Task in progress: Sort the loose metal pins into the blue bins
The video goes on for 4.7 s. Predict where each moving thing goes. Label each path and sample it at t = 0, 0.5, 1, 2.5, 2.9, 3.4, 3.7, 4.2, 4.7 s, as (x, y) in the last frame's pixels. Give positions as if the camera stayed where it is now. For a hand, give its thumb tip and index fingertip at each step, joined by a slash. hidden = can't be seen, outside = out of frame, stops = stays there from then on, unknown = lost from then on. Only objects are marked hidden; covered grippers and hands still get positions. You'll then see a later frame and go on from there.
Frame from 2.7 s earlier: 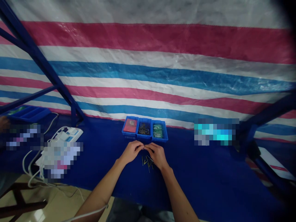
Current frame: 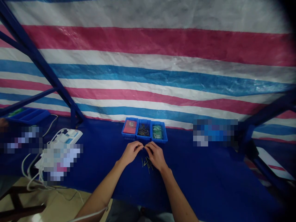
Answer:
right hand: (146, 147)/(143, 148) (145, 147)/(144, 147) (146, 146)/(144, 149) (147, 147)/(143, 146) (146, 147)/(145, 151) (147, 147)/(148, 154) (147, 146)/(145, 148) stops

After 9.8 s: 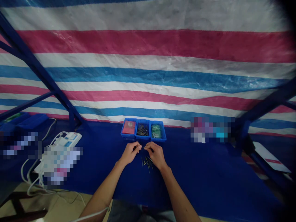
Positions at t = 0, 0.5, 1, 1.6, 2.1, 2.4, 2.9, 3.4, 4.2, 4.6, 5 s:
thin metal pin: (143, 147) (143, 147) (144, 146) (144, 146) (144, 144) (141, 137) hidden hidden hidden hidden hidden
thin metal pin: hidden hidden hidden hidden hidden hidden hidden (149, 158) (145, 147) stops
left hand: (141, 146)/(141, 150) (141, 145)/(142, 149) (141, 145)/(142, 148) (142, 146)/(143, 148) (141, 144)/(141, 147) (139, 139)/(139, 140) (150, 152)/(151, 152) (150, 157)/(149, 157) (144, 145)/(145, 146) stops
right hand: (146, 147)/(145, 150) (146, 147)/(145, 149) (147, 146)/(145, 148) (148, 145)/(146, 149) (149, 144)/(147, 148) (151, 142)/(149, 146) (154, 141)/(152, 144) (154, 142)/(151, 144) (147, 147)/(145, 147) stops

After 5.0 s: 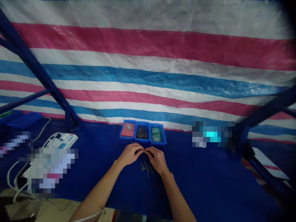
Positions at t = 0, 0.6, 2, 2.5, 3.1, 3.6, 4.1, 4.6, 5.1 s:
right hand: (146, 150)/(143, 150) (146, 150)/(143, 149) (146, 150)/(144, 151) (148, 148)/(146, 150) (147, 149)/(146, 151) (148, 149)/(145, 149) (146, 150)/(144, 150) (146, 150)/(143, 152) (146, 150)/(147, 155)

